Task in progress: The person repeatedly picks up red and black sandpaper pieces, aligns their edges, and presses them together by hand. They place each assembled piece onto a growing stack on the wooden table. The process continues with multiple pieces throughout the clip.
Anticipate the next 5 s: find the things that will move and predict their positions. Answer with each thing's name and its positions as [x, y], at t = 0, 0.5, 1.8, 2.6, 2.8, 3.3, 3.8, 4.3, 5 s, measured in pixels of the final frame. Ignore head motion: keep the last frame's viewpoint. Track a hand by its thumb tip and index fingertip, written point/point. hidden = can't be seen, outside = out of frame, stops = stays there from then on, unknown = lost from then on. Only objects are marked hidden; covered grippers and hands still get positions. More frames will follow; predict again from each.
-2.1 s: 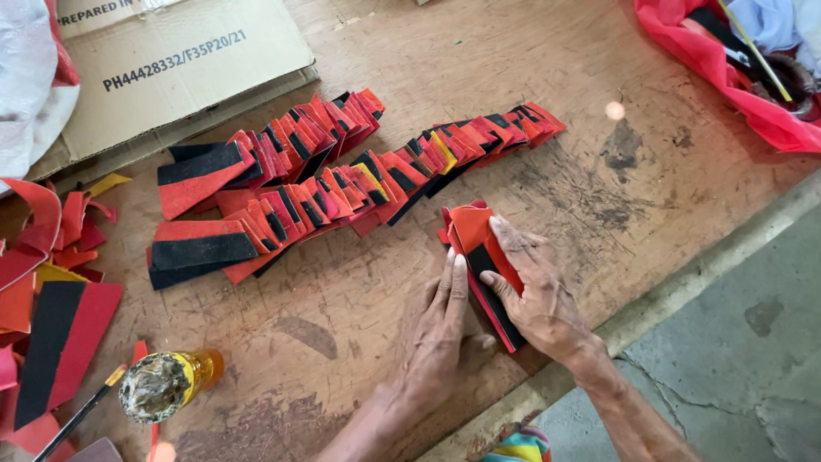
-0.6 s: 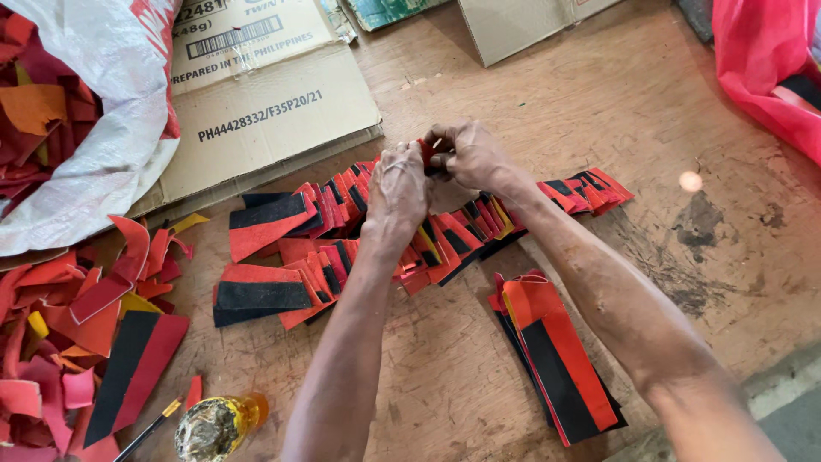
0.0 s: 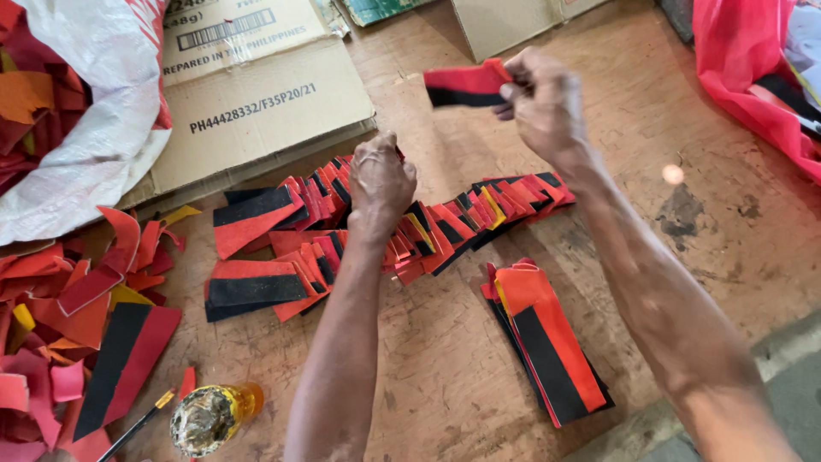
narrow red and black sandpaper strip: [464, 86] [426, 369] [441, 396] [420, 435] stops
small orange-red sandpaper piece: [502, 73] [481, 371] [504, 407] [481, 383] [478, 381] [473, 379] stops
left hand: [401, 164]/[395, 151] [395, 179]/[399, 151] [435, 401]/[450, 379] [440, 388]/[448, 374] [441, 386]/[452, 375] [441, 386]/[451, 374] [440, 381]/[447, 372] [445, 389]/[454, 370] [444, 388]/[456, 369]
right hand: [505, 82]/[500, 77] [499, 380]/[490, 364] [502, 402]/[494, 380] [476, 370]/[473, 358] [475, 369]/[470, 355] [463, 369]/[460, 350] [458, 365]/[457, 348] [463, 372]/[458, 355] [467, 379]/[462, 356]

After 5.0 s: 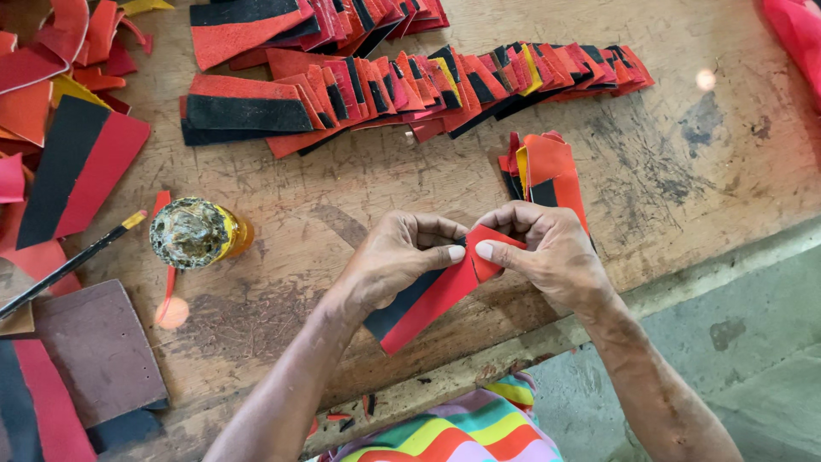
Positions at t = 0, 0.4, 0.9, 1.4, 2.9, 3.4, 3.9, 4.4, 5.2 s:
narrow red and black sandpaper strip: [419, 302] [490, 281] [503, 269] [498, 258] [505, 253] [500, 249] [499, 250] [494, 257] [496, 265]
small orange-red sandpaper piece: [489, 253] [463, 202] [440, 226] [434, 247] [436, 230] [433, 229] [435, 235] [432, 243] [435, 248]
left hand: [461, 255]/[472, 240] [454, 227]/[451, 209] [459, 245]/[453, 221] [451, 244]/[448, 226] [457, 226]/[454, 195] [457, 224]/[453, 192] [457, 228]/[460, 216] [458, 235]/[462, 226] [457, 244]/[462, 223]
right hand: [484, 250]/[479, 228] [478, 238]/[480, 204] [484, 247]/[482, 227] [478, 257]/[483, 233] [480, 230]/[475, 222] [478, 229]/[476, 219] [480, 232]/[479, 223] [477, 238]/[478, 227] [480, 255]/[481, 246]

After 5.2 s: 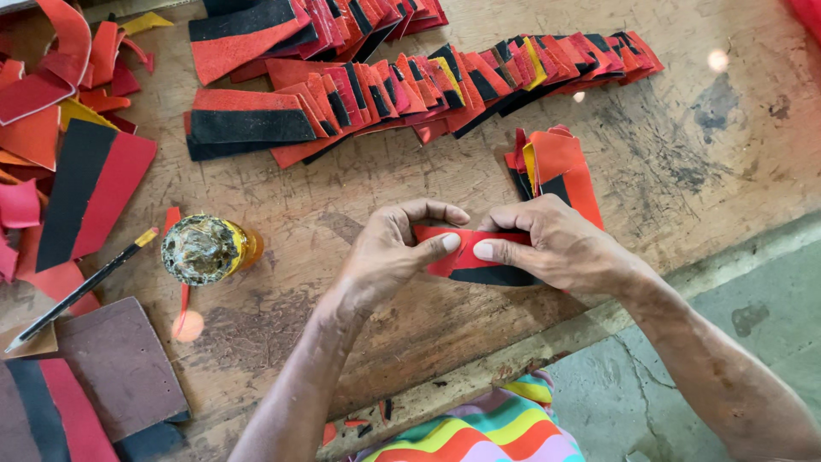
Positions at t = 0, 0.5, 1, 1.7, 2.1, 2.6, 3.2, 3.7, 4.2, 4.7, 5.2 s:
narrow red and black sandpaper strip: [498, 263] [495, 261] [495, 262] [495, 264] [505, 261] [578, 247] [597, 231] [596, 203] stops
small orange-red sandpaper piece: [436, 248] [438, 249] [440, 246] [448, 232] [458, 227] [576, 160] [563, 138] [573, 138] stops
left hand: [458, 243]/[463, 221] [460, 236]/[465, 232] [464, 241]/[467, 233] [461, 244]/[467, 218] [444, 221]/[459, 207] [448, 213]/[450, 190] [567, 240]/[585, 177] [454, 9]/outside [435, 0]/outside outside outside
right hand: [482, 254]/[483, 244] [483, 245]/[477, 234] [477, 238]/[475, 232] [470, 254]/[471, 252] [482, 258]/[492, 257] [579, 265]/[585, 218] [584, 233]/[601, 184] [587, 62]/[591, 36] [453, 14]/outside outside outside

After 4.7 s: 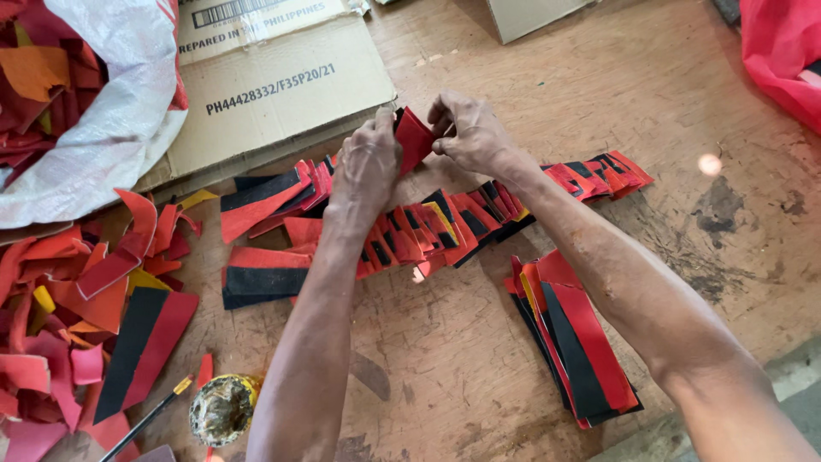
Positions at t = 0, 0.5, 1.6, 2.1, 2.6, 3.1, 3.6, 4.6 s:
wide crimson and black sandpaper piece: [412, 139] [444, 95] [442, 372] [450, 381] [440, 396] [446, 435] [443, 438] [435, 448]
small crimson sandpaper piece: hidden hidden [466, 393] [461, 435] [529, 417] [510, 403] [510, 404] [496, 419]
left hand: [387, 137]/[385, 120] [377, 143]/[381, 96] [433, 387]/[444, 335] [440, 397]/[446, 351] [452, 392]/[452, 356] [462, 398]/[475, 370] [459, 400]/[475, 377] [458, 409]/[472, 400]
right hand: [436, 141]/[432, 119] [484, 98]/[476, 84] [494, 428]/[474, 402] [484, 455]/[484, 439] [524, 415]/[511, 374] [492, 382]/[487, 366] [486, 376]/[481, 363] [481, 390]/[475, 374]

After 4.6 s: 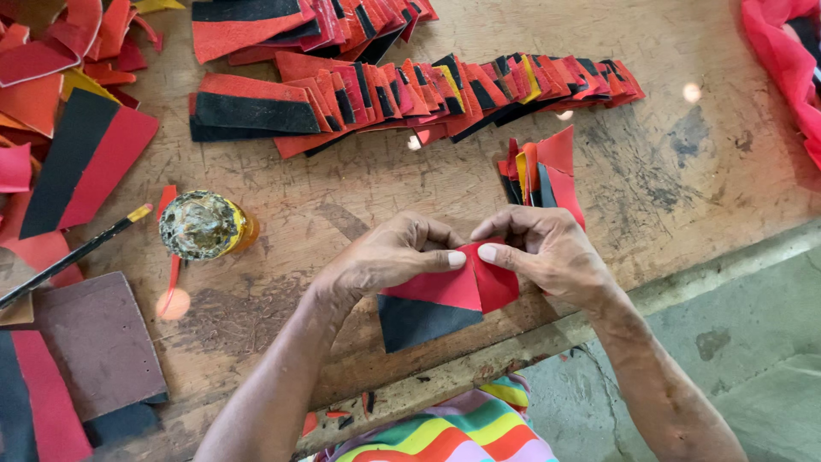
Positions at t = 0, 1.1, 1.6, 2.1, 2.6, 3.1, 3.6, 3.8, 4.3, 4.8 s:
wide crimson and black sandpaper piece: [431, 302] [434, 301] [431, 298] [478, 239] [501, 260] [502, 260] [498, 263] [494, 263] [499, 266] [499, 269]
small crimson sandpaper piece: [496, 277] [494, 269] [492, 268] [449, 191] [450, 239] [451, 233] [446, 246] [443, 246] [445, 252] [448, 259]
left hand: [465, 263]/[472, 262] [464, 270]/[473, 260] [465, 268]/[474, 256] [456, 228]/[458, 197] [458, 245]/[451, 211] [460, 238]/[453, 205] [465, 241]/[469, 216] [462, 235]/[465, 213] [464, 236]/[466, 216] [468, 243]/[470, 222]
right hand: [485, 251]/[478, 240] [488, 257]/[480, 242] [485, 260]/[479, 244] [493, 243]/[491, 196] [487, 258]/[488, 227] [487, 251]/[485, 230] [484, 246]/[483, 231] [483, 248]/[487, 231] [486, 245]/[488, 238] [490, 252]/[487, 247]

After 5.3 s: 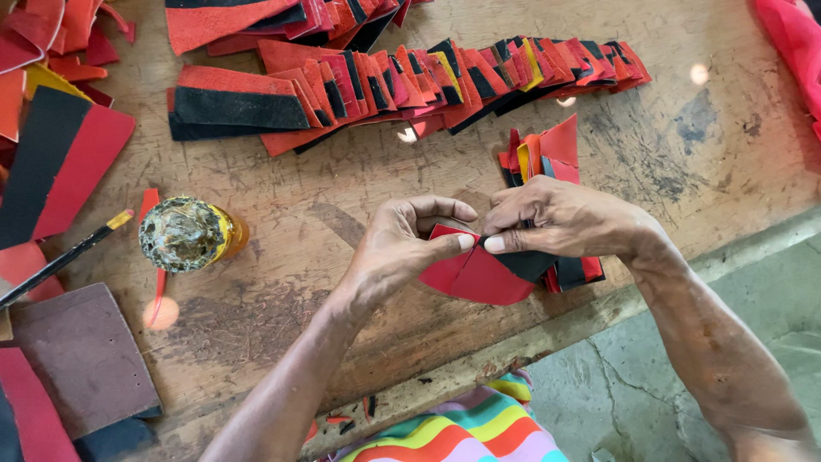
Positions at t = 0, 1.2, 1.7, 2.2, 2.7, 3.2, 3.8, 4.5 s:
wide crimson and black sandpaper piece: [498, 271] [503, 265] [496, 264] [501, 255] [497, 262] [492, 265] [499, 254] [447, 234]
small crimson sandpaper piece: [446, 259] [444, 243] [439, 248] [447, 232] [445, 227] [440, 238] [447, 213] [392, 194]
left hand: [472, 242]/[474, 219] [463, 228]/[466, 211] [459, 228]/[463, 212] [461, 231]/[467, 199] [460, 232]/[467, 209] [463, 222]/[465, 213] [457, 221]/[466, 203] [433, 187]/[433, 179]
right hand: [487, 252]/[483, 249] [475, 240]/[487, 229] [476, 237]/[476, 230] [487, 243]/[493, 216] [467, 238]/[479, 232] [475, 230]/[473, 228] [474, 232]/[480, 228] [416, 217]/[425, 200]

